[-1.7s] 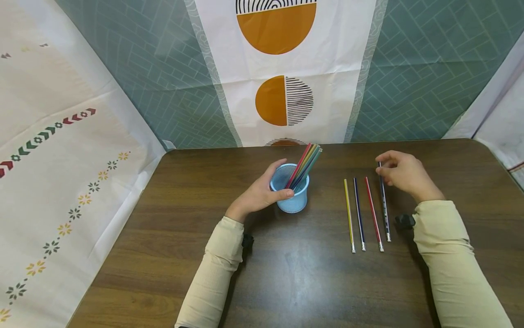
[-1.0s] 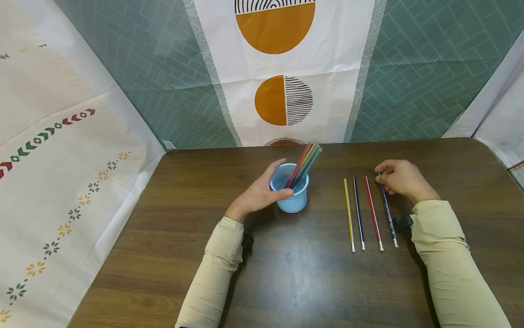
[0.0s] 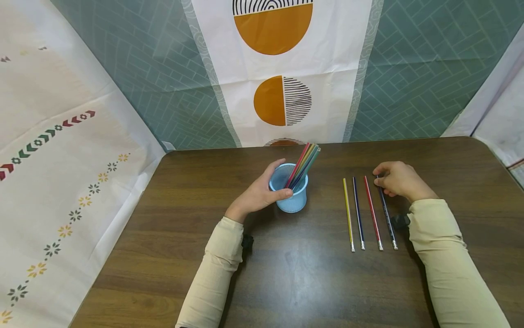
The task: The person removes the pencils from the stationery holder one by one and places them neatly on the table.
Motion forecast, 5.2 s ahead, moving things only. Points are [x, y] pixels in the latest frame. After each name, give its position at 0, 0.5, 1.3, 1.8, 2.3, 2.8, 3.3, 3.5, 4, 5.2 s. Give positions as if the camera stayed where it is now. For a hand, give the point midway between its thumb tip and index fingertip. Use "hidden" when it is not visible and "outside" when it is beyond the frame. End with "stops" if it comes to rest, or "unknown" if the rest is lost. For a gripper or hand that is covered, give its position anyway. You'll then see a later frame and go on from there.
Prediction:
teal green pencil: hidden hidden hidden [305, 177] [320, 169] [344, 157] [357, 161] [365, 163] [392, 170] [404, 185]
right hand: [373, 178] [368, 167] [318, 161] [321, 167] [353, 150] [382, 137] [387, 132] [386, 133] [392, 132] [402, 149]

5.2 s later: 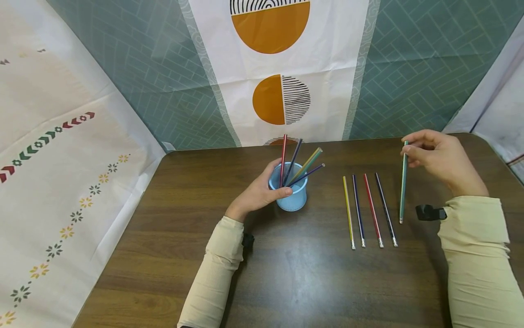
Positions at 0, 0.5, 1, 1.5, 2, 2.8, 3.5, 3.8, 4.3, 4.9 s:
teal green pencil: [404, 182] [401, 186] [402, 192] [402, 202] [401, 209] [400, 210] [402, 204] stops
right hand: [402, 146] [397, 149] [395, 154] [389, 166] [388, 174] stops

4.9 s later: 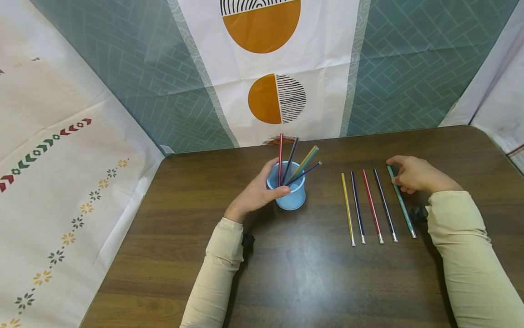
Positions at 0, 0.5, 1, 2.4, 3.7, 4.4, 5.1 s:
dark purple and silver striped pencil: [305, 173] [305, 173] [305, 173] [315, 166] [387, 142] [414, 156] [430, 149]
right hand: [388, 172] [388, 171] [348, 164] [340, 151] [390, 126] [423, 122] [440, 128]

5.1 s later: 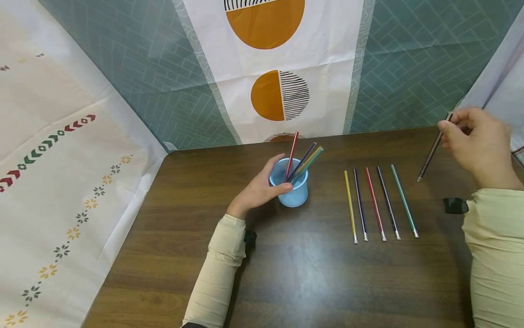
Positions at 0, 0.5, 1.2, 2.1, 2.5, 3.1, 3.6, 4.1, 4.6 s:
dark purple and silver striped pencil: [435, 147] [440, 143] [440, 152] [432, 190] [428, 195] [427, 197] [427, 197] [426, 197] [438, 192]
right hand: [446, 125] [439, 137] [444, 120] [416, 162] [411, 167] [408, 169] [409, 169] [409, 167] [385, 151]

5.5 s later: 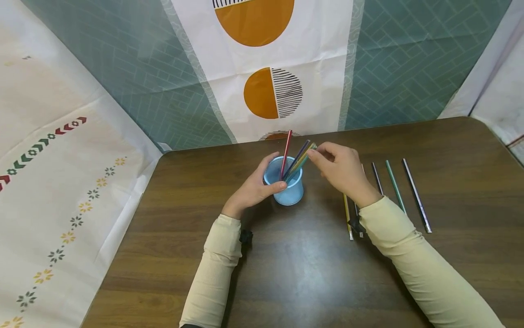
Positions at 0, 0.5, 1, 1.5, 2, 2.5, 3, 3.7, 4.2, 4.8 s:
teal green pencil: [300, 163] [300, 163] [311, 153] [322, 147] [334, 139] [347, 136] [359, 146] [391, 137] [412, 140] [435, 149]
right hand: [310, 155] [305, 152] [325, 142] [341, 130] [355, 118] [367, 113] [368, 112] [398, 105] [414, 109] [431, 112]

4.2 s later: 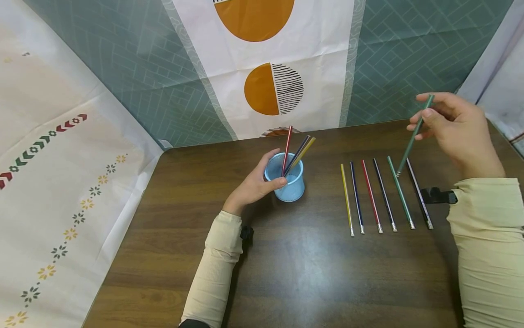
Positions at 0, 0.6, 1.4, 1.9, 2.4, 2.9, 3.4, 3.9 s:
teal green pencil: [414, 136] [437, 145] [440, 156] [437, 174] [437, 179] [437, 184] stops
right hand: [416, 104] [433, 107] [438, 123] [433, 149] unknown

